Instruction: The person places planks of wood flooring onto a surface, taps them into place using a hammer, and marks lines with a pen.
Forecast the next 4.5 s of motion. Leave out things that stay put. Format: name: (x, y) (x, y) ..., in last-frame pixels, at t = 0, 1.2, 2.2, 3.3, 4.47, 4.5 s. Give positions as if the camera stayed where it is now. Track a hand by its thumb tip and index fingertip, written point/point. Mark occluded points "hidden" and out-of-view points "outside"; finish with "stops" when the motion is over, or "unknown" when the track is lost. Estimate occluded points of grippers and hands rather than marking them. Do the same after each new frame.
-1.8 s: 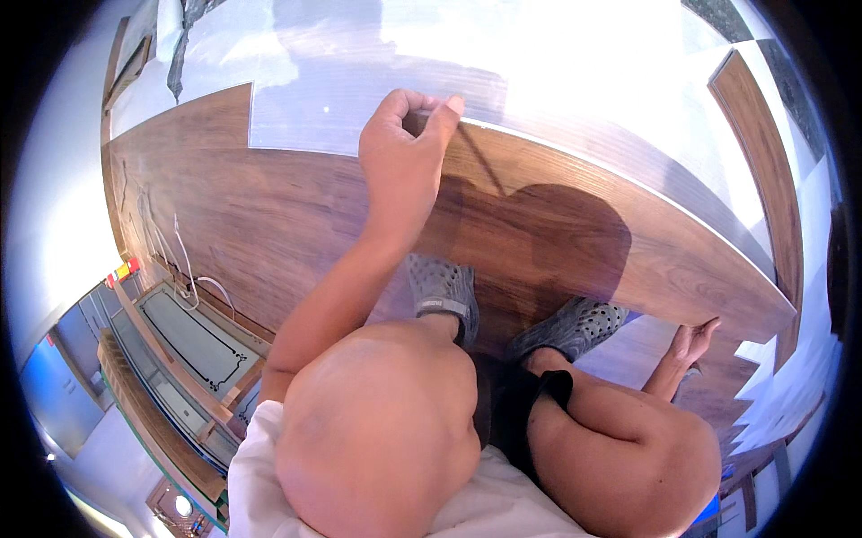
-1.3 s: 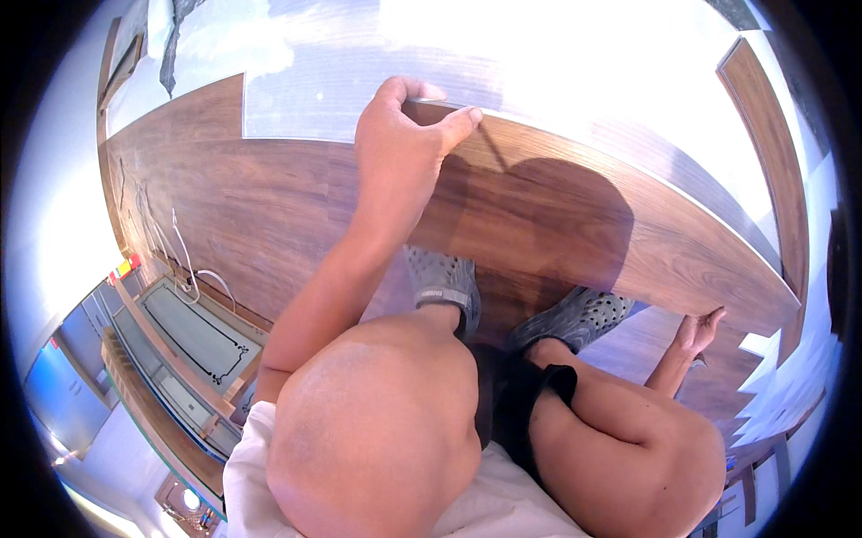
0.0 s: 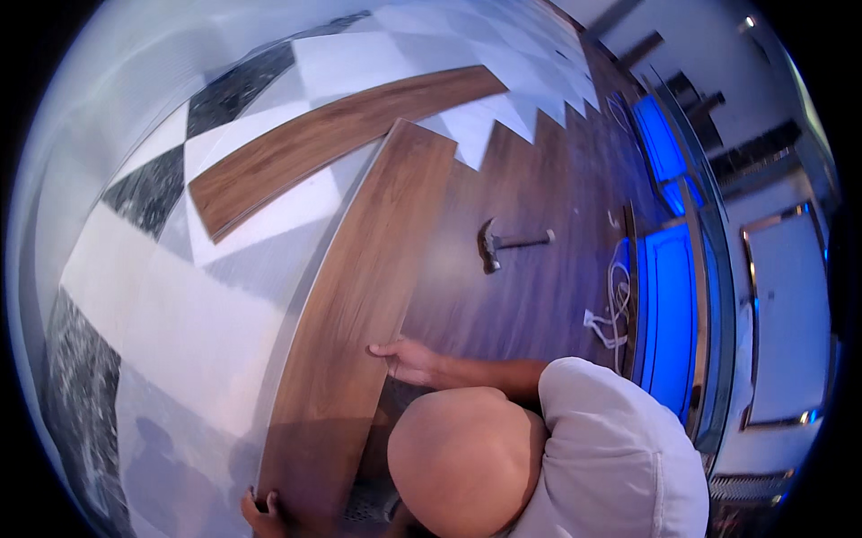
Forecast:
brown wood flooring plank: (370, 289) (479, 235) (565, 234) (548, 194) hidden hidden
brown wood flooring plank: (330, 132) (330, 132) (330, 132) (343, 154) (280, 419) (272, 413)
left hand: (270, 492)/(249, 486) (346, 370)/(332, 354) (186, 334)/(181, 329) (229, 252)/(228, 266) outside/(285, 528) (294, 536)/(285, 526)
right hand: (373, 346)/(365, 336) (491, 268)/(477, 266) (555, 310)/(559, 309) (429, 266)/(427, 271) (288, 339)/(280, 321) (284, 325)/(273, 301)

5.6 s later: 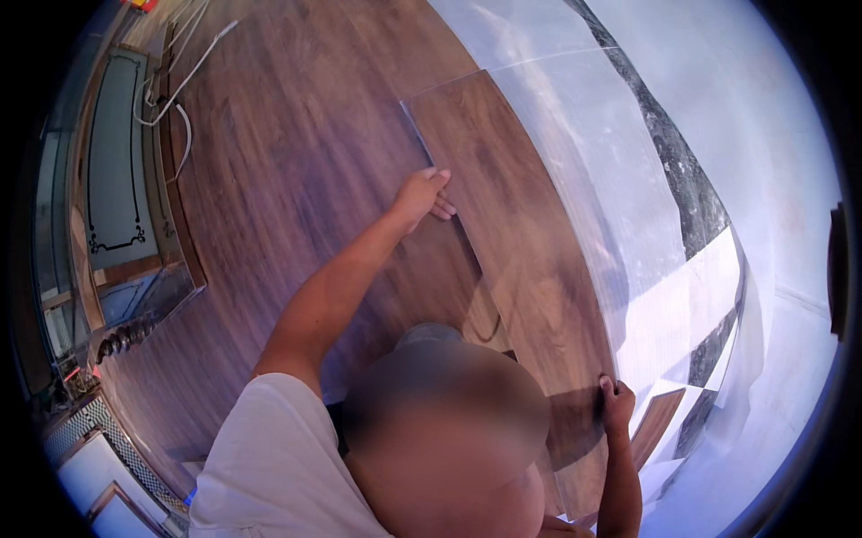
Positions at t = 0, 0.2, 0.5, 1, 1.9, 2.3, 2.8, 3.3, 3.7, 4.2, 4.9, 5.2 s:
brown wood flooring plank: (541, 262) (540, 261) (542, 263) (549, 263) (512, 251) (525, 290) (519, 299) (542, 297) (543, 300) (534, 312) (538, 325) (538, 325)
claw hammer: (491, 521) (491, 521) (491, 521) (491, 521) (491, 521) (491, 521) (491, 521) (491, 521) (491, 521) (491, 521) (523, 517) (622, 446)
left hand: (448, 169)/(447, 184) (449, 168)/(449, 183) (447, 169)/(448, 183) (450, 172)/(453, 189) (448, 173)/(410, 128) (441, 166)/(405, 127) (445, 161)/(409, 116) (531, 262)/(570, 238) (526, 256)/(572, 249) (520, 241)/(559, 231) (534, 278)/(568, 264) (539, 278)/(567, 266)
right hand: (604, 377)/(612, 399) (606, 377)/(615, 398) (613, 382)/(620, 401) (624, 397)/(636, 412) (593, 360)/(600, 380) (603, 374)/(612, 395) (585, 355)/(594, 369) (570, 365)/(593, 362) (575, 361)/(595, 357) (530, 506)/(527, 513) (525, 506)/(529, 507) (621, 447)/(630, 444)

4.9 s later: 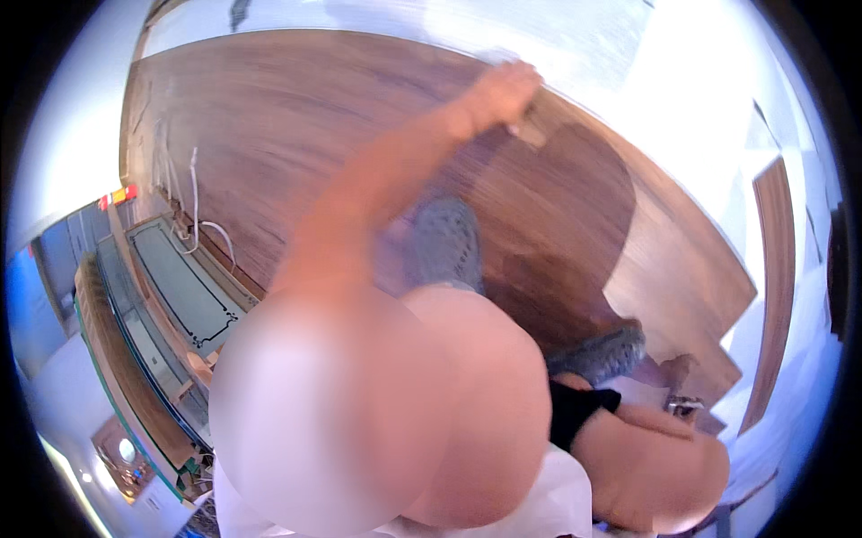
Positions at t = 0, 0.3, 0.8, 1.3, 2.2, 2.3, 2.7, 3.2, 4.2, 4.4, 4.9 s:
claw hammer: (683, 406) (744, 260) outside outside (599, 44) (693, 112) (707, 327) (681, 350) (750, 246) (752, 249) (762, 278)
left hand: (517, 121)/(532, 85) (526, 119)/(540, 89) (554, 102)/(551, 94) (559, 103)/(559, 87) (512, 105)/(522, 88) (508, 116)/(531, 77) (506, 121)/(538, 83) (658, 221)/(680, 185) (665, 233)/(687, 199) (665, 233)/(689, 199) (669, 241)/(692, 200)
right hand: (686, 393)/(692, 392) (752, 268)/(761, 260) (522, 3)/outside (468, 2)/outside (636, 77)/(644, 71) (714, 144)/(720, 138) (695, 343)/(703, 339) (659, 353)/(673, 335) (755, 240)/(759, 232) (756, 242)/(758, 234) (742, 271)/(749, 270)

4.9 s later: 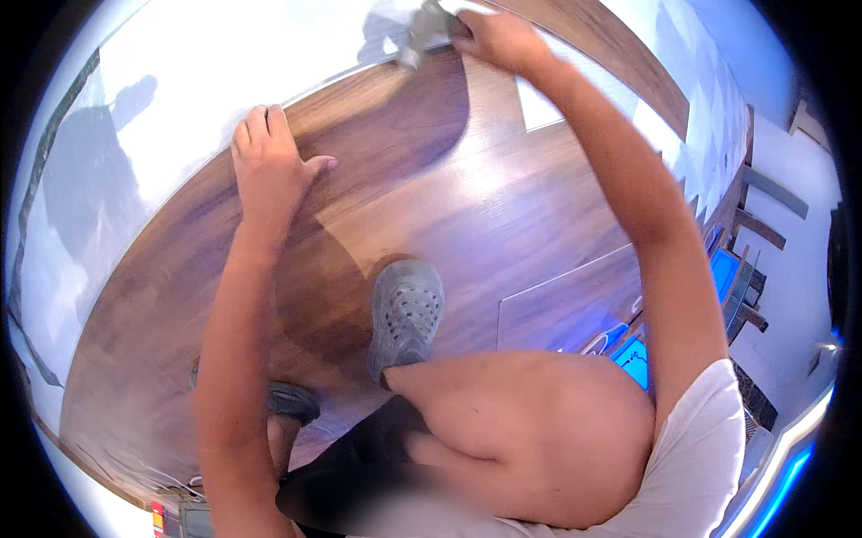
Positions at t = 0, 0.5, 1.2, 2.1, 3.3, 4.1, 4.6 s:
claw hammer: (448, 27) (489, 203) (496, 226) stops
left hand: (322, 157)/(281, 104) (373, 128)/(334, 75) (380, 133)/(345, 73) (271, 166)/(228, 141) (288, 155)/(257, 131) (113, 314)/(97, 308) (107, 295)/(100, 295)
right hand: (451, 43)/(464, 27) (482, 217)/(507, 213) (459, 66)/(451, 38) (387, 79)/(387, 54) (400, 82)/(402, 61) (270, 157)/(231, 142) (147, 244)/(137, 225)

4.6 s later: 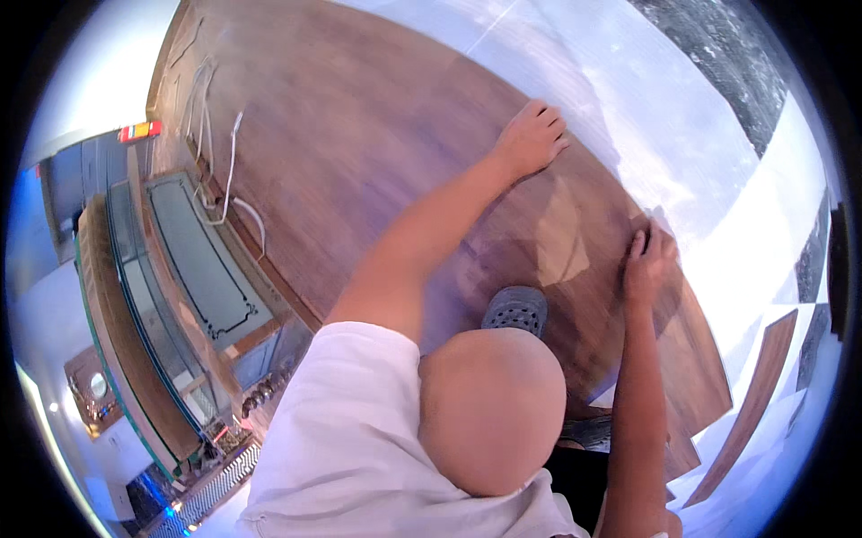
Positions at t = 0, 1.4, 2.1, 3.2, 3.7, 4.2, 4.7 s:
claw hammer: (650, 444) (650, 444) (648, 454) outside outside outside outside
left hand: (563, 141)/(561, 129) (532, 222)/(549, 187) (630, 322)/(627, 299) unknown
right hand: (642, 232)/(655, 219) (674, 374)/(686, 392) (636, 437)/(644, 431) outside outside outside outside

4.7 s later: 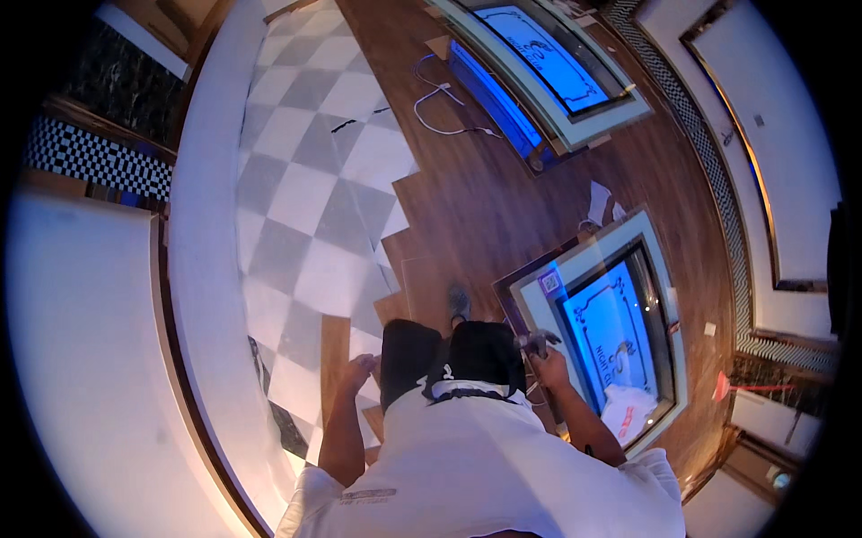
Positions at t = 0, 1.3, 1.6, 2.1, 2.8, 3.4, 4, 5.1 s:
brown wood flooring plank: (424, 296) (424, 296) (424, 296) (424, 296) (424, 296) (426, 334) (408, 331) (431, 348)
claw hammer: (544, 356) (496, 45) outside (392, 51) (392, 89) (395, 107) (395, 107) hidden
left hand: (372, 360)/(372, 358) (359, 206)/(356, 211) (446, 192)/(450, 197) (431, 225)/(430, 231) (415, 259)/(425, 262) (416, 279)/(426, 281) (408, 289)/(410, 287) (399, 295)/(390, 301)
right hand: (532, 353)/(539, 350) (504, 68)/(512, 70) (453, 15)/(460, 14) (413, 67)/(418, 65) (401, 87)/(397, 84) (383, 95)/(379, 92) (341, 127)/(337, 128) (360, 110)/(357, 108)

